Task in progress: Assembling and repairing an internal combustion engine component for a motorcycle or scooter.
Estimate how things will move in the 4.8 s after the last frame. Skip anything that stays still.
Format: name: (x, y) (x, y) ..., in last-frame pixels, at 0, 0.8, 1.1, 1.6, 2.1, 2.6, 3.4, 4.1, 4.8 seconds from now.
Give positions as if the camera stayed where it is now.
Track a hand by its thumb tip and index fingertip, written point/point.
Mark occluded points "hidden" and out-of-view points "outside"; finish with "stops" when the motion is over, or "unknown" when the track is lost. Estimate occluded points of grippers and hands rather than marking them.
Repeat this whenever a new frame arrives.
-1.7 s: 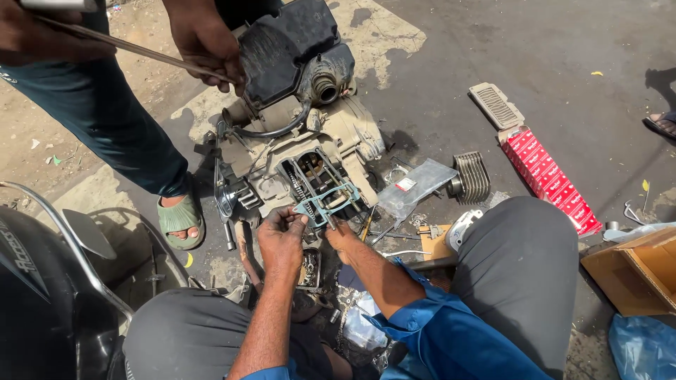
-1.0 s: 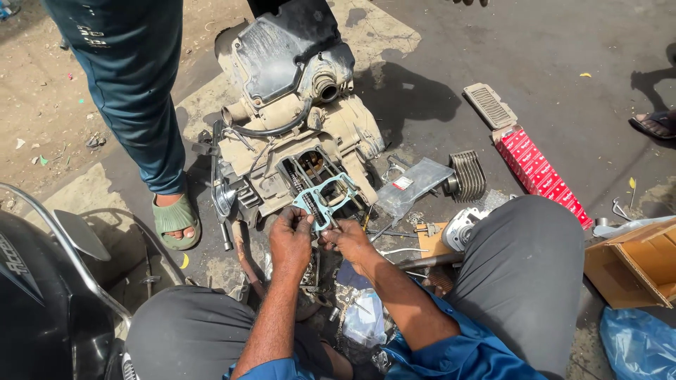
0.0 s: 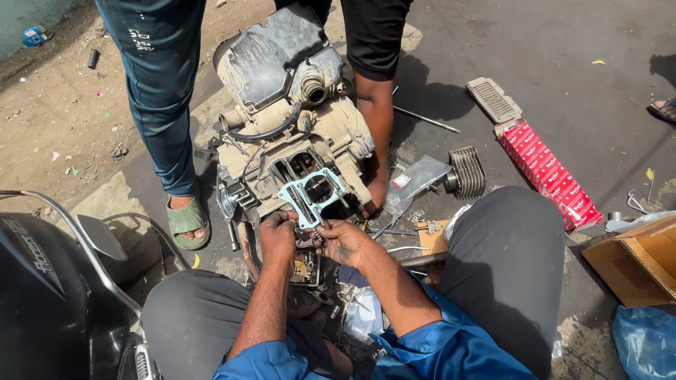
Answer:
light blue gasket: (313, 195) (313, 195) (309, 190) (309, 188) (310, 184) (314, 183) (312, 184) (306, 183) (304, 182)
metal timing chain: (305, 211) (300, 212) (301, 207) (296, 204) (288, 201) (283, 203) (278, 205) (273, 205) (283, 201)
left hand: (293, 220)/(298, 215) (289, 222)/(296, 220) (294, 215)/(299, 216) (306, 214)/(306, 210) (312, 216)/(311, 206) (315, 216)/(313, 208) (311, 218)/(308, 210) (303, 214)/(300, 214) (300, 211)/(295, 209)
right hand: (318, 228)/(311, 227) (318, 233)/(315, 234) (318, 232)/(319, 234) (327, 224)/(326, 223) (305, 222)/(310, 206) (308, 214)/(315, 210) (303, 215)/(312, 210) (301, 212)/(311, 206) (308, 217)/(313, 206)

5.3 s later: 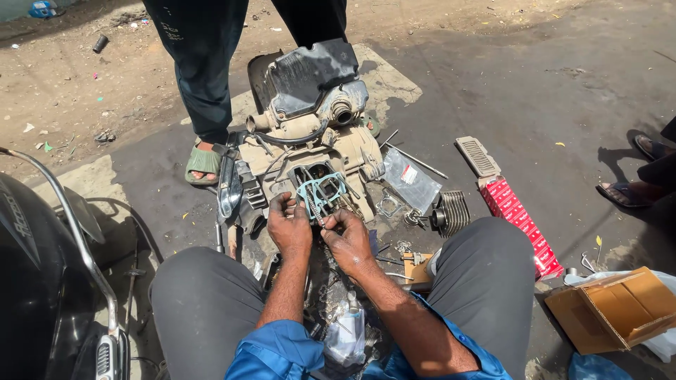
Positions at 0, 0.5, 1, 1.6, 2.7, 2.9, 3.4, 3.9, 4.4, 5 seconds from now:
light blue gasket: (321, 194) (321, 192) (319, 189) (320, 187) (316, 188) (315, 187) (317, 190) (319, 187) (307, 203) (303, 204)
left hand: (299, 206)/(289, 200) (296, 195)/(294, 189) (296, 206)/(299, 202) (317, 223)/(322, 217) (323, 220)/(326, 218) (325, 221)/(328, 218) (324, 221)/(328, 216) (324, 224)/(326, 219) stops
right hand: (324, 234)/(328, 228) (324, 237)/(328, 230) (322, 238)/(327, 231) (327, 234)/(329, 226) (324, 193)/(326, 197) (324, 194)/(326, 198) (326, 195)/(327, 199) (366, 173)/(367, 168) (303, 196)/(309, 178) (313, 194)/(306, 188)

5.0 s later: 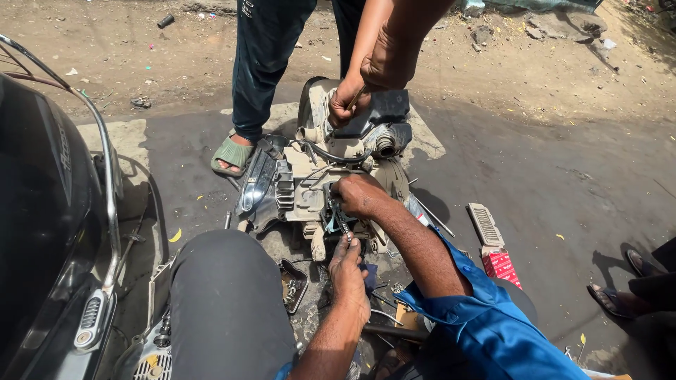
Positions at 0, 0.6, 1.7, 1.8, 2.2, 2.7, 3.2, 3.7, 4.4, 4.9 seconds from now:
light blue gasket: (334, 211) (354, 200) (342, 195) (340, 197) (353, 189) (360, 184) (346, 191) (346, 195) (357, 194) (357, 194)
metal timing chain: (342, 222) (345, 215) (352, 203) (352, 204) (355, 201) (359, 208) (357, 209) (356, 209) stops
left hand: (355, 239)/(351, 234) (360, 240)/(354, 231) (369, 234)/(363, 223) (369, 234)/(364, 224) (370, 235)/(363, 224) (383, 243)/(368, 225) (385, 245)/(372, 227) (384, 248)/(368, 230) (383, 248)/(368, 229) (376, 253)/(368, 234)
right hand: (347, 204)/(340, 197) (400, 214)/(401, 212) (352, 209)/(348, 208) (348, 212)/(344, 212) (360, 220)/(353, 217) (386, 189)/(385, 186) (361, 180)/(358, 175) (354, 179)/(361, 176) (417, 214)/(417, 214) (344, 246)/(345, 233)

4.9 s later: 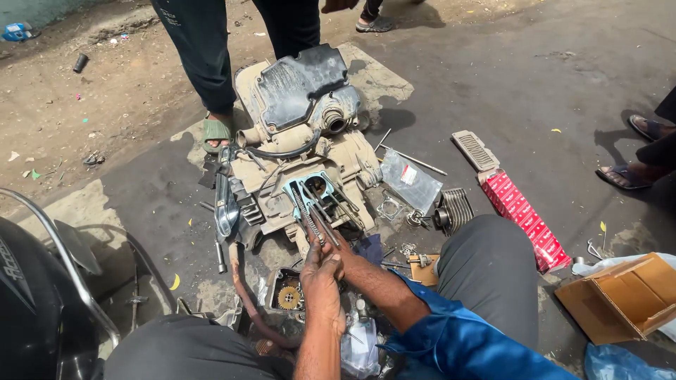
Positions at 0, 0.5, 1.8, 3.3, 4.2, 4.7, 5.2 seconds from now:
metal timing chain: (308, 218) (309, 213) (307, 213) (325, 227) stops
shiny silver cylinder block with piston: (443, 259) (443, 259) (443, 259) (475, 255) (500, 240) (504, 248) (455, 359)
left hand: (335, 256)/(325, 237) (339, 253)/(325, 235) (342, 254)/(321, 237) (327, 275)/(328, 271) (450, 289)/(442, 279) (519, 285)/(473, 235) outside/(429, 299)
right hand: (317, 247)/(314, 233) (316, 243)/(318, 230) (363, 189)/(356, 185) (488, 251)/(490, 240) (512, 247)/(510, 227) (523, 263)/(526, 228) (517, 303)/(438, 315)

